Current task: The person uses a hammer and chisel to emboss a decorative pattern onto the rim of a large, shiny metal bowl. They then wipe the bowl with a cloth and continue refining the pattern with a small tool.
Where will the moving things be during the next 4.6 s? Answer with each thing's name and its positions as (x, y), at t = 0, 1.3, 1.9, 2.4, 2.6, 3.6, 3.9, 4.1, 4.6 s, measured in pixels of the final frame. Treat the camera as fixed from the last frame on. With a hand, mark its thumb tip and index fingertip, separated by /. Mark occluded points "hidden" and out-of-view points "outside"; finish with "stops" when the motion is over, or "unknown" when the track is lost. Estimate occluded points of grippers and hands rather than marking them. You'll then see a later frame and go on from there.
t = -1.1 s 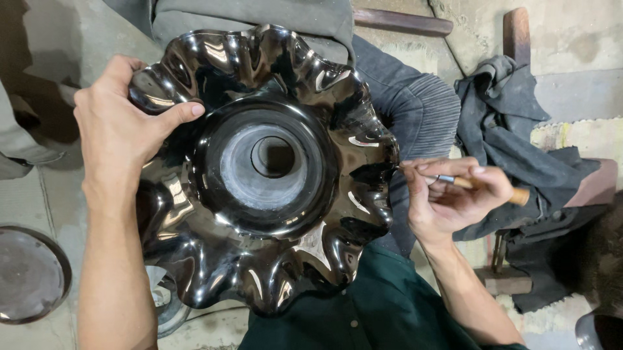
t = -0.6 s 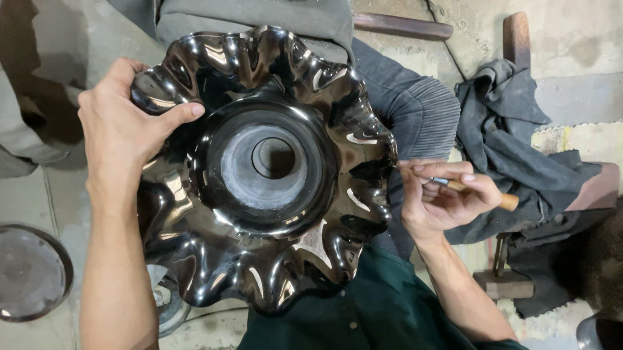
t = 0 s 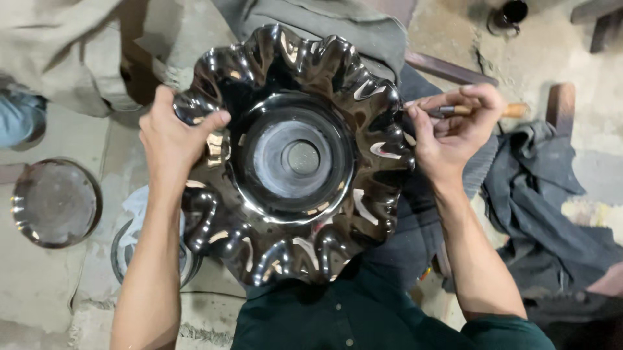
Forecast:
small wooden-handled metal tool: (467, 111) (470, 119) (473, 113) (470, 105) (469, 104) (475, 111) (482, 121) (486, 129) (489, 152)
left hand: (227, 115)/(182, 105) (228, 126)/(202, 93) (228, 126)/(204, 99) stops
right hand: (417, 104)/(465, 92) (418, 116)/(472, 103) (419, 118)/(466, 92) (420, 125)/(456, 85) (419, 126)/(450, 82) (427, 137)/(453, 86) (429, 143)/(465, 93) (430, 147)/(472, 101) (429, 156)/(481, 130)

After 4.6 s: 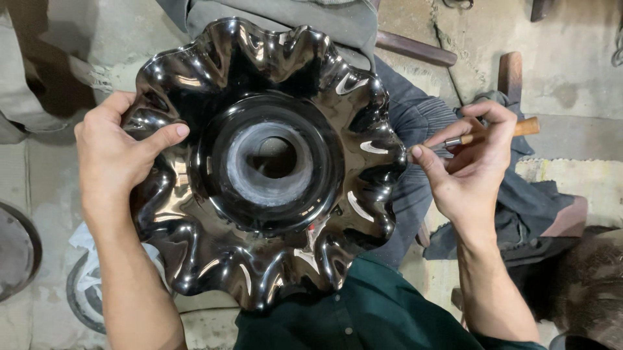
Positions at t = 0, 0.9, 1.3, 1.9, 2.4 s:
small wooden-handled metal tool: (473, 138) (466, 173) (461, 186) (450, 128) (443, 99)
left hand: (184, 129)/(155, 104) (180, 130)/(154, 106) (180, 131)/(151, 106) (161, 147)/(131, 129) (169, 157)/(108, 110)
right hand: (413, 144)/(466, 118) (416, 163)/(470, 158) (416, 168)/(470, 172) (402, 116)/(451, 111) (393, 95)/(444, 81)

